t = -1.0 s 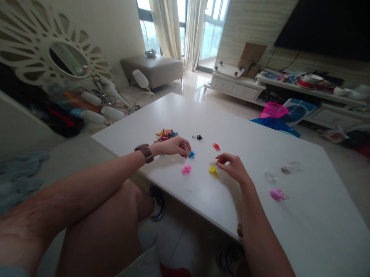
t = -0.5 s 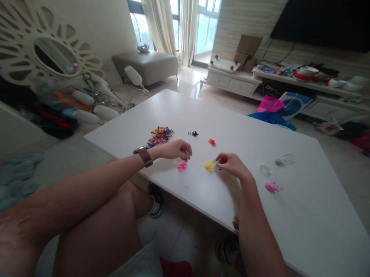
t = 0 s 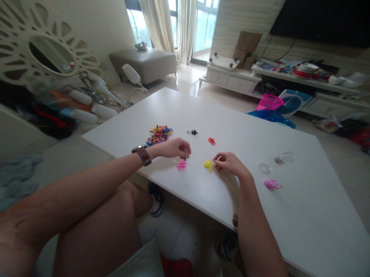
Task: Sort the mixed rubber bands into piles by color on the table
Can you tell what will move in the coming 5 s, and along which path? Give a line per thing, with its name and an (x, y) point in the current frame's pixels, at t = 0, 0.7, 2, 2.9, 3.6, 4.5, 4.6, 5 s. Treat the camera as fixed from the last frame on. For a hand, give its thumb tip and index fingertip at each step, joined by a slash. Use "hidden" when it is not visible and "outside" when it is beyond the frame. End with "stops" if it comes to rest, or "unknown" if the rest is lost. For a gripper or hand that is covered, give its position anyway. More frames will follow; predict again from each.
yellow rubber band: hidden (197, 160) (212, 164) hidden hidden hidden hidden hidden
red rubber band: hidden hidden hidden (198, 159) (214, 145) hidden hidden hidden
red rubber band: hidden hidden hidden hidden hidden (199, 151) (199, 152) (219, 145)
left hand: (189, 157)/(189, 155) (193, 161)/(197, 157) (198, 159)/(196, 156) (197, 164)/(199, 158) (197, 156)/(196, 151) (204, 151)/(199, 149) (204, 151)/(200, 149) (200, 148)/(196, 147)
right hand: (216, 163)/(214, 164) (199, 161)/(198, 157) (213, 166)/(213, 164) (199, 161)/(197, 161) (217, 146)/(216, 146) (198, 153)/(198, 152) (198, 154)/(198, 151) (223, 145)/(222, 145)

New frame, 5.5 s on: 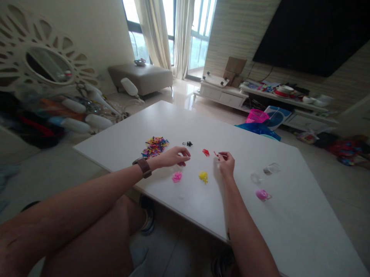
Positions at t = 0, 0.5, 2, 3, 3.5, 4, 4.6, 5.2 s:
left hand: (192, 159)/(189, 159) (190, 157)/(188, 157) (184, 154)/(185, 150) (160, 152)/(160, 150) (152, 161)/(154, 160) (157, 155)/(155, 153) (158, 158)/(159, 153) (162, 156)/(161, 154)
right hand: (218, 154)/(218, 154) (218, 153)/(218, 152) (202, 157)/(203, 154) (204, 159)/(201, 158) (203, 160)/(201, 160) stops

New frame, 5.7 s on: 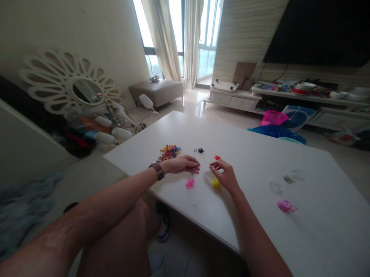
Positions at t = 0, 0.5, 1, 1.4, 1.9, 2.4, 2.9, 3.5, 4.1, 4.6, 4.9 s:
red rubber band: hidden (208, 169) (223, 161) (222, 160) hidden hidden hidden hidden hidden hidden hidden
blue rubber band: hidden hidden hidden hidden (205, 165) (208, 163) (197, 170) hidden hidden hidden hidden
red rubber band: hidden hidden hidden hidden hidden hidden hidden (201, 163) (227, 157) (224, 160) hidden
left hand: (199, 165)/(199, 167) (208, 171)/(207, 170) (204, 165)/(203, 167) (201, 162)/(203, 167) (206, 166)/(208, 171) (202, 165)/(204, 165) (189, 150)/(193, 155) (197, 164)/(201, 162) (195, 159)/(198, 160) (195, 163)/(199, 159) (197, 164)/(200, 160)
right hand: (211, 167)/(210, 167) (206, 171)/(206, 169) (225, 160)/(225, 161) (225, 159)/(225, 159) (204, 167)/(202, 164) (210, 164)/(210, 163) (199, 171)/(195, 172) (201, 164)/(198, 163) (228, 158)/(227, 160) (225, 159)/(224, 158) (211, 161)/(209, 163)

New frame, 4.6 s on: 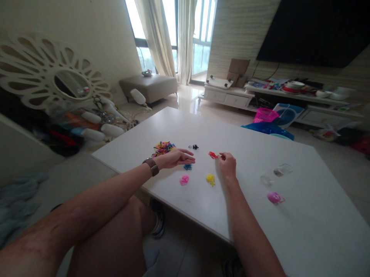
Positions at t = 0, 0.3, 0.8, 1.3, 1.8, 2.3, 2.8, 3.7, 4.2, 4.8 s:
black rubber band: hidden hidden hidden hidden (198, 162) (197, 161) (190, 148) hidden hidden hidden
left hand: (189, 159)/(193, 155) (191, 160)/(195, 156) (195, 164)/(198, 158) (193, 168)/(197, 160) (194, 166)/(196, 163) (199, 160)/(198, 161) (191, 149)/(188, 148) (195, 146)/(200, 151) (194, 155)/(198, 160) (167, 152)/(168, 153)
right hand: (219, 155)/(218, 155) (205, 157)/(203, 159) (192, 165)/(192, 166) (193, 167)/(194, 168) (199, 163)/(199, 164) (200, 163)/(199, 163) (206, 158)/(205, 155) (200, 160)/(198, 157) (191, 164)/(186, 163) (189, 173)/(188, 176)

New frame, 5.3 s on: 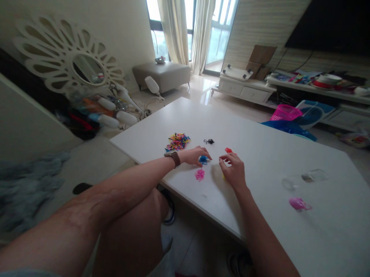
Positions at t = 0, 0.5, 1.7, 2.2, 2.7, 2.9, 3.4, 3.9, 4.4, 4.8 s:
red rubber band: hidden hidden hidden hidden hidden hidden hidden (194, 148) (213, 161) (234, 155)
left hand: (203, 167)/(212, 162) (206, 159)/(209, 159) (185, 149)/(183, 148) (186, 153)/(186, 152) (182, 156)/(184, 156) (184, 156)/(183, 156) (188, 153)/(188, 152) (196, 152)/(194, 150) (214, 165)/(213, 164) (215, 165)/(212, 163)
right hand: (222, 160)/(220, 160) (227, 159)/(224, 160) (225, 160)/(223, 162) (223, 161)/(222, 163) (223, 162)/(221, 163) (223, 162)/(221, 163) (222, 162)/(220, 164) (220, 163)/(218, 165) (215, 164)/(214, 164) (235, 155)/(234, 157)

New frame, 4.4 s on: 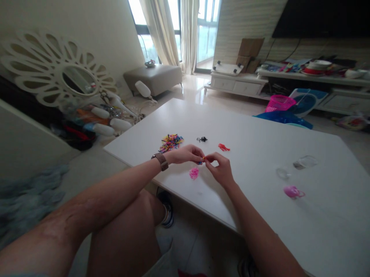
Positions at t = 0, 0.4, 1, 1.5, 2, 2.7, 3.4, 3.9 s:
red rubber band: (204, 158) (226, 150) hidden hidden hidden hidden hidden hidden
yellow rubber band: hidden (204, 157) (202, 156) (212, 155) (223, 165) hidden hidden hidden
dark blue rubber band: hidden hidden (201, 159) (204, 161) (204, 161) (208, 162) (210, 157) (212, 152)
left hand: (205, 162)/(205, 162) (206, 161)/(204, 160) (204, 160)/(203, 160) (207, 162)/(207, 158) (209, 161)/(208, 158) (209, 160)/(209, 158) (211, 157)/(212, 150) (211, 152)/(212, 143)
right hand: (206, 161)/(205, 161) (227, 150)/(227, 152) (216, 150)/(214, 149) (212, 156)/(212, 156) (224, 164)/(225, 165) (212, 165)/(214, 165) (210, 159)/(210, 161) (213, 155)/(211, 152)

